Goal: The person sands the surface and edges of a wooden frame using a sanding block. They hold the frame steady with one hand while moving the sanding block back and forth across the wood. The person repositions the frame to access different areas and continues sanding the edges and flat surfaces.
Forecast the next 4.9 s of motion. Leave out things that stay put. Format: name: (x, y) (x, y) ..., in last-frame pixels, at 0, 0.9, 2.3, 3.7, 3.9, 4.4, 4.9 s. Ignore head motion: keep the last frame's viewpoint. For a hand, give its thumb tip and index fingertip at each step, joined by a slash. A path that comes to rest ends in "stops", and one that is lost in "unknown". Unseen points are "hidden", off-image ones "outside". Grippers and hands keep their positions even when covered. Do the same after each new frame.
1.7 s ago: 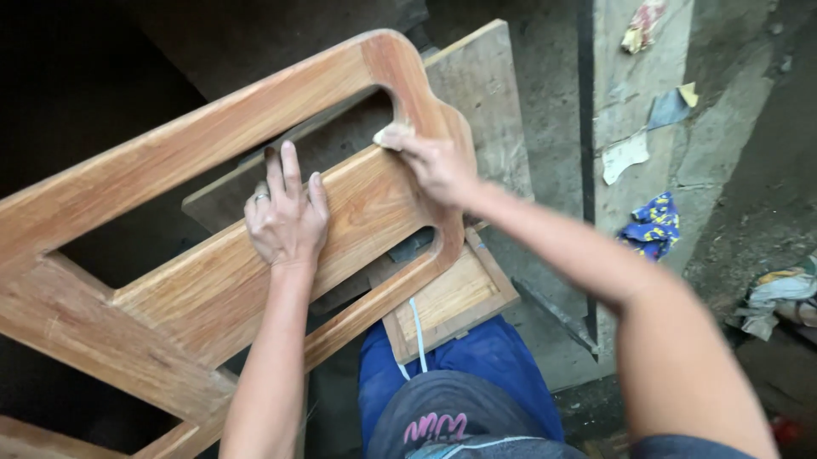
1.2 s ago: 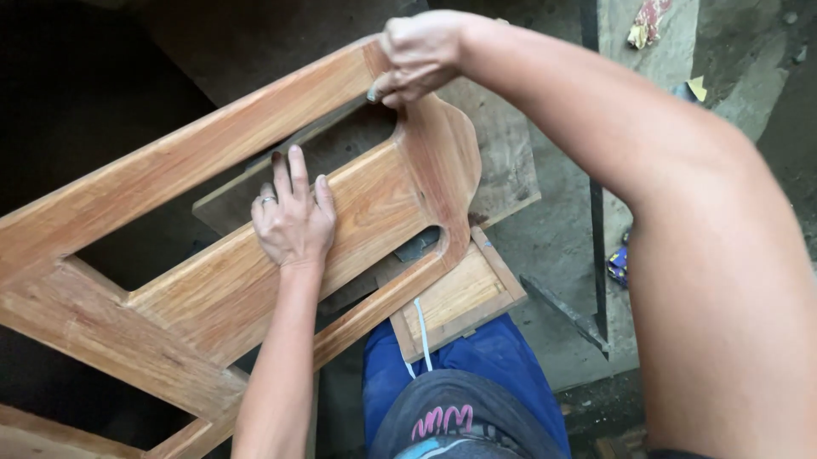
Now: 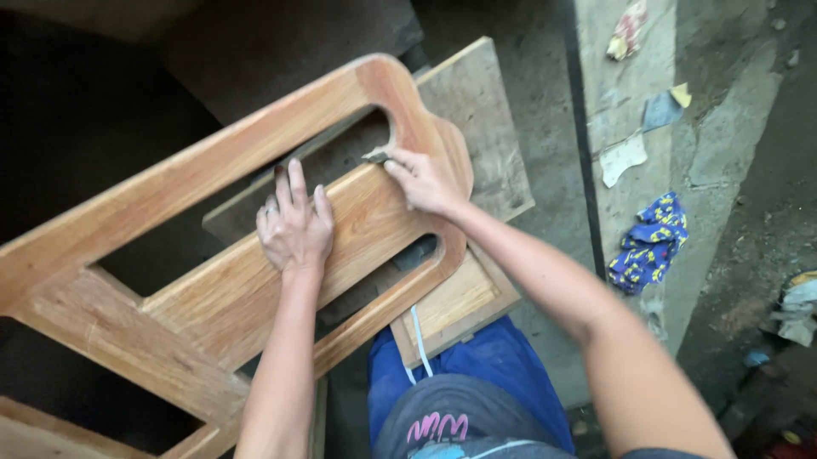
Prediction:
slotted wooden chair-back frame: (204, 312) (244, 292) (195, 373) outside outside outside outside
folded piece of sandpaper: (377, 157) (448, 121) (495, 212) (632, 193) (622, 184) (630, 239) (627, 227)
left hand: (319, 189)/(294, 162) (387, 152)/(364, 134) outside/(35, 320) outside outside outside outside
right hand: (387, 163)/(377, 155) (456, 133)/(444, 114) (503, 216)/(495, 211) (645, 206)/(646, 194) (632, 197)/(617, 191) (652, 254)/(632, 261) (641, 240)/(622, 247)

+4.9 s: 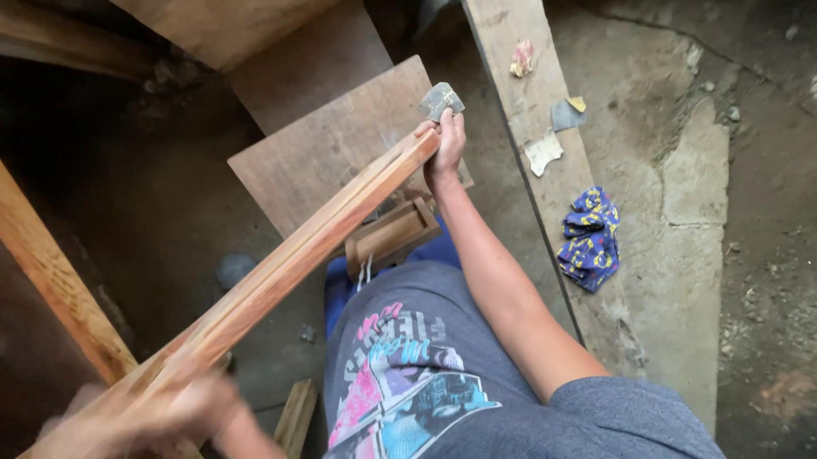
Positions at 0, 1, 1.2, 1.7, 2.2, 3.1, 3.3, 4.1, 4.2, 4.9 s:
slotted wooden chair-back frame: (211, 338) (201, 310) (196, 314) (212, 308) (231, 305) (240, 296) (242, 296) (250, 290) (252, 295) (277, 296)
folded piece of sandpaper: (440, 101) (408, 156) (400, 170) (431, 178) (449, 173) (431, 184) (454, 158) (445, 187) (457, 170) (462, 172)
left hand: (221, 310)/(97, 361) (337, 207)/(337, 219) (331, 209)/(333, 218) (342, 218)/(343, 226) (353, 225)/(355, 236) (357, 226)/(361, 241) (357, 229)/(361, 241) (362, 228)/(365, 242) (362, 227)/(366, 241) (372, 228)/(372, 236)
right hand: (450, 109)/(444, 119) (418, 168)/(405, 156) (402, 175)/(402, 162) (430, 171)/(433, 183) (449, 160)/(455, 173) (443, 172)/(447, 188) (452, 159)/(459, 173) (449, 177)/(454, 192) (456, 167)/(458, 181) (459, 173)/(457, 188)

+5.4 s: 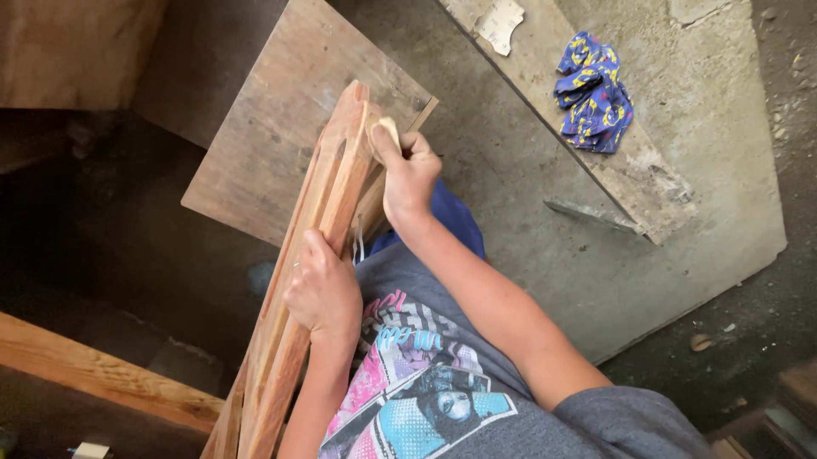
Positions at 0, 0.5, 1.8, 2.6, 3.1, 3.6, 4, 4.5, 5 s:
slotted wooden chair-back frame: (259, 363) (268, 356) (260, 332) (247, 341) (241, 352) (215, 371) (201, 383) (206, 374) (212, 368)
folded piece of sandpaper: (386, 133) (387, 95) (386, 109) (381, 116) (369, 122) (367, 126) (371, 139) (361, 103) (376, 144)
left hand: (336, 236)/(321, 250) (344, 241)/(322, 246) (339, 235)/(336, 249) (326, 245)/(334, 257) (324, 245)/(334, 258) (307, 245)/(313, 252) (298, 247)/(306, 257) (301, 248)/(306, 252) (306, 245)/(309, 249)
right hand: (380, 123)/(390, 140) (378, 95)/(391, 110) (385, 113)/(397, 124) (378, 130)/(392, 145) (372, 120)/(387, 134) (365, 133)/(381, 149) (368, 133)/(385, 150) (365, 110)/(381, 122) (373, 133)/(389, 146)

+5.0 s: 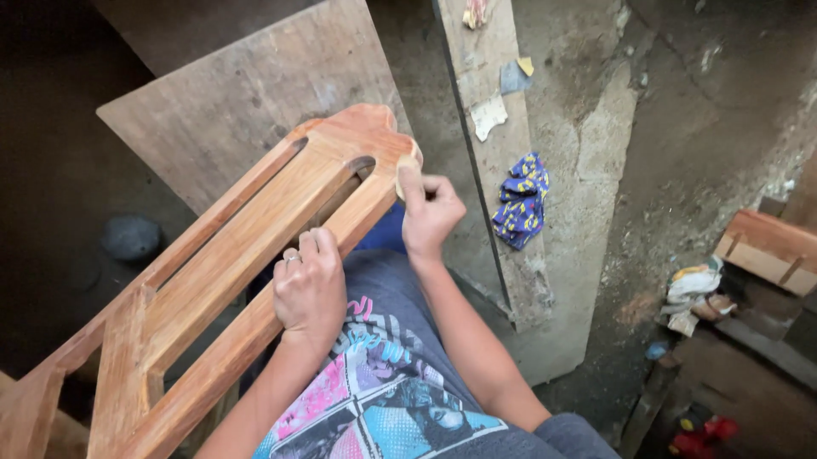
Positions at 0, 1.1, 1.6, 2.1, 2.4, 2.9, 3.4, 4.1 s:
slotted wooden chair-back frame: (153, 334) (186, 324) (192, 329) (226, 320) (210, 319) (186, 305) (169, 310) (156, 330)
folded piece of sandpaper: (407, 172) (423, 152) (426, 135) (435, 145) (434, 157) (429, 159) (412, 141) (415, 142)
left hand: (315, 236)/(314, 241) (318, 231)/(324, 247) (323, 237)/(329, 248) (360, 226)/(358, 216) (363, 229)/(360, 215) (360, 218)/(356, 211) (356, 219)/(351, 211) (350, 221)/(349, 215)
right hand: (410, 162)/(417, 179) (420, 152)/(421, 169) (424, 128)/(444, 133) (432, 156)/(427, 144) (437, 165)/(430, 159) (434, 158)/(423, 154) (419, 144)/(413, 146) (425, 150)/(417, 150)

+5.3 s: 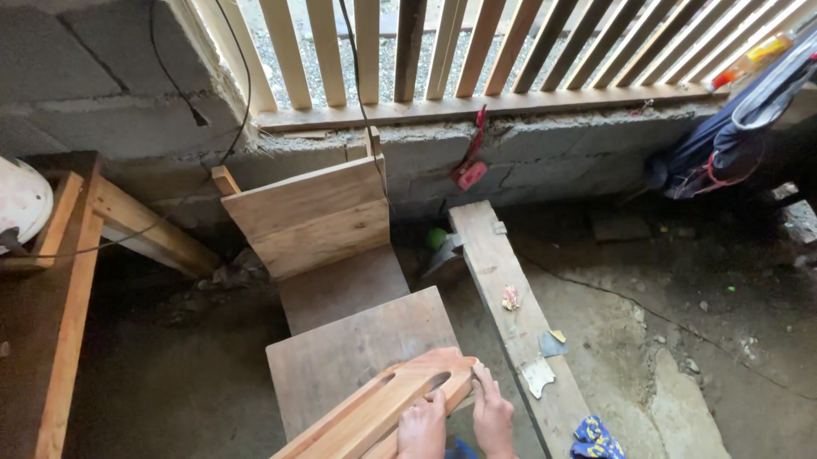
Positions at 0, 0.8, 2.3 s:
slotted wooden chair-back frame: (338, 441) (355, 427) (368, 424)

